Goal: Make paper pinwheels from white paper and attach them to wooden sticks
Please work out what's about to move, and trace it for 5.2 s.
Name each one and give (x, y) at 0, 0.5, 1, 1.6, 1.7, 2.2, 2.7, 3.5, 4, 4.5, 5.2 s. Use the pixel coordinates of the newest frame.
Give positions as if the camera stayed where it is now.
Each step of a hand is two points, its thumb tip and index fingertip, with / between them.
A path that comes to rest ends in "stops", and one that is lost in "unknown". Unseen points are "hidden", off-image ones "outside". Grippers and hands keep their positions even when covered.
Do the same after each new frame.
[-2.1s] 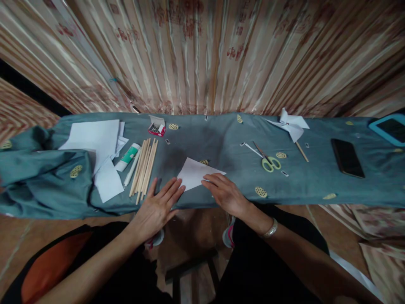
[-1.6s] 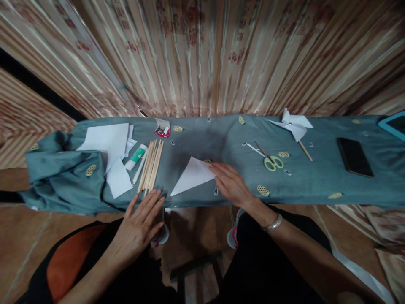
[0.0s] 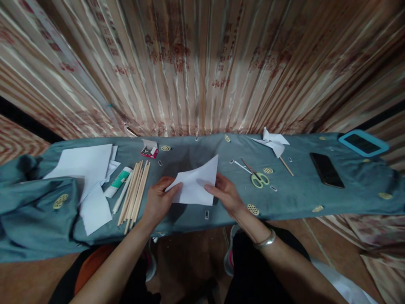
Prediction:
creased white paper square: (193, 185) (195, 175) (181, 165) (161, 149) (166, 149) (180, 154) (180, 155) (180, 155) (183, 156) (184, 157) (187, 159)
green-handled scissors: (255, 176) (255, 176) (255, 173) (203, 194) (202, 197) (203, 192) (202, 192) (202, 192) stops
left hand: (183, 185)/(181, 184) (184, 181)/(180, 179) (166, 172)/(162, 165) (148, 155)/(145, 153) (151, 155)/(148, 154) (165, 160)/(163, 158) (167, 160)/(164, 158) (165, 159)/(163, 158) (170, 161)/(168, 159) (172, 163)/(170, 160) (175, 165)/(172, 162)
right hand: (205, 186)/(206, 174) (221, 170)/(215, 169) (257, 180)/(256, 174) (207, 203)/(198, 194) (204, 207)/(193, 196) (204, 203)/(194, 193) (204, 203)/(194, 194) (202, 201)/(196, 193) (201, 201)/(197, 192) (201, 200)/(197, 191) (200, 198)/(198, 189)

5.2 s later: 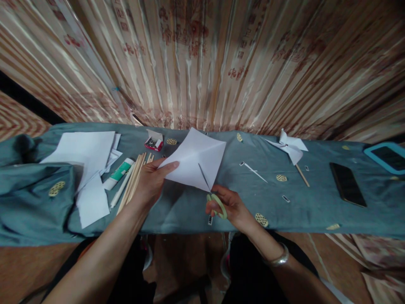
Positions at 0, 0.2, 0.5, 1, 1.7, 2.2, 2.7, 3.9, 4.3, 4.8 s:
creased white paper square: (196, 158) (197, 160) (197, 160) (198, 160) (197, 161) (195, 174) (209, 184) (169, 153) (167, 147) (172, 149)
green-handled scissors: (211, 194) (212, 193) (212, 194) (211, 193) (212, 196) (255, 179) (243, 177) (205, 191) (188, 215) (189, 209)
left hand: (181, 163)/(178, 159) (183, 165)/(180, 161) (183, 165)/(180, 160) (184, 166)/(180, 162) (183, 165)/(179, 161) (180, 176)/(177, 171) (174, 169)/(188, 173) (176, 166)/(169, 155) (173, 161)/(164, 147) (180, 162)/(171, 149)
right hand: (207, 204)/(204, 192) (207, 204)/(203, 192) (208, 204)/(203, 193) (208, 202)/(204, 195) (208, 203)/(203, 192) (241, 191)/(245, 174) (228, 186)/(232, 176) (189, 199)/(194, 188) (175, 226)/(177, 219) (178, 215)/(178, 211)

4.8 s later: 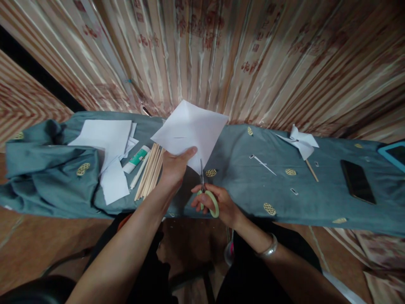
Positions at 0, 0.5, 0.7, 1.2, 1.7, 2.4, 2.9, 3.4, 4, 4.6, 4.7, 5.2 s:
creased white paper square: (190, 135) (190, 135) (190, 135) (191, 136) (190, 135) (192, 136) (194, 138) (196, 138) (200, 141) stops
green-handled scissors: (204, 191) (204, 190) (204, 190) (204, 190) (203, 190) (203, 189) (205, 187) (205, 186) (209, 184) stops
left hand: (197, 147)/(188, 136) (197, 147)/(187, 136) (197, 147)/(187, 137) (197, 148)/(188, 138) (197, 148)/(188, 138) (198, 149)/(190, 142) (201, 150)/(193, 145) (198, 150)/(193, 145) (202, 155)/(196, 148) (204, 157)/(197, 148) stops
right hand: (195, 195)/(193, 194) (194, 195)/(192, 193) (195, 194)/(192, 193) (194, 194)/(193, 193) (193, 195)/(193, 194) (193, 196)/(194, 193) (194, 194)/(195, 192) (195, 193)/(196, 192) (198, 189)/(198, 188) (199, 188)/(199, 185) (199, 188)/(199, 181) (199, 189)/(202, 182)

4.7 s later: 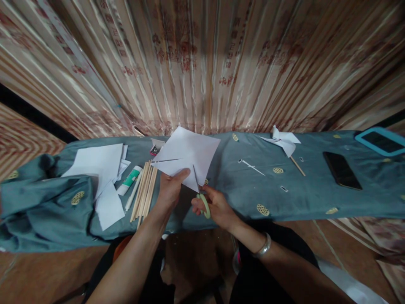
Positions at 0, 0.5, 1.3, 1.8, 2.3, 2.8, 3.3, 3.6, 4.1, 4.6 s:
creased white paper square: (186, 157) (187, 157) (189, 157) (190, 157) (189, 158) (189, 158) (188, 158) (183, 159) (186, 165) (208, 185)
green-handled scissors: (200, 194) (200, 194) (202, 193) (202, 192) (202, 192) (202, 192) (200, 191) (201, 196) (238, 173) (235, 174)
left hand: (191, 171)/(185, 164) (191, 171)/(186, 165) (193, 172)/(188, 165) (194, 173)/(187, 165) (193, 172)/(186, 165) (193, 173)/(186, 165) (192, 173)/(186, 167) (186, 171)/(181, 164) (186, 177)/(181, 168) (200, 193)/(199, 189)
right hand: (190, 201)/(191, 193) (189, 202)/(193, 194) (190, 200)/(193, 190) (191, 200)/(192, 193) (190, 200)/(193, 194) (190, 200)/(192, 194) (189, 200)/(193, 194) (192, 205)/(193, 192) (234, 175)/(227, 177) (222, 184)/(223, 178)

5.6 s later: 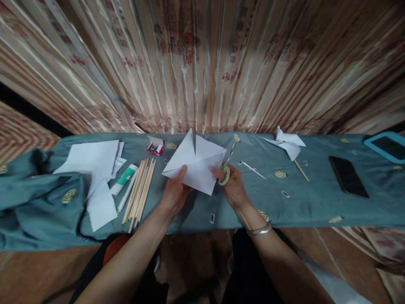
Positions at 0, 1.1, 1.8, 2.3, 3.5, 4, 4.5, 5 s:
creased white paper square: (195, 162) (185, 151) (183, 151) (183, 152) (186, 155) (190, 158) stops
green-handled scissors: (226, 166) (209, 197) (208, 196) (207, 195) (208, 194) stops
left hand: (188, 165)/(188, 163) (176, 157)/(174, 151) (175, 158)/(173, 150) (173, 159)/(171, 150) (177, 161)/(176, 157) (180, 163)/(180, 158) (180, 163)/(179, 159) (182, 165)/(181, 162)
right hand: (212, 168)/(213, 165) (202, 204)/(199, 202) (201, 206)/(200, 202) (199, 208)/(200, 202) (199, 206)/(201, 201) stops

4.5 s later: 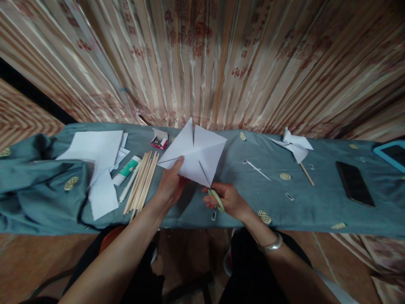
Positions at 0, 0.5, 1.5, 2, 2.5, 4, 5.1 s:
creased white paper square: (194, 153) (196, 154) (197, 154) (197, 155) (185, 151) (181, 151) (183, 146)
green-handled scissors: (211, 188) (212, 188) (211, 187) (212, 187) (213, 199) (215, 179) (203, 195)
left hand: (184, 157)/(184, 153) (187, 160)/(186, 156) (187, 159)/(187, 158) (188, 160)/(188, 158) (174, 153)/(174, 147) (192, 167)/(183, 158) (194, 163)/(179, 146)
right hand: (201, 203)/(203, 193) (200, 201)/(204, 194) (200, 199)/(204, 195) (199, 198)/(204, 195) (204, 216)/(206, 205) (203, 182)/(203, 179) (196, 202)/(194, 205)

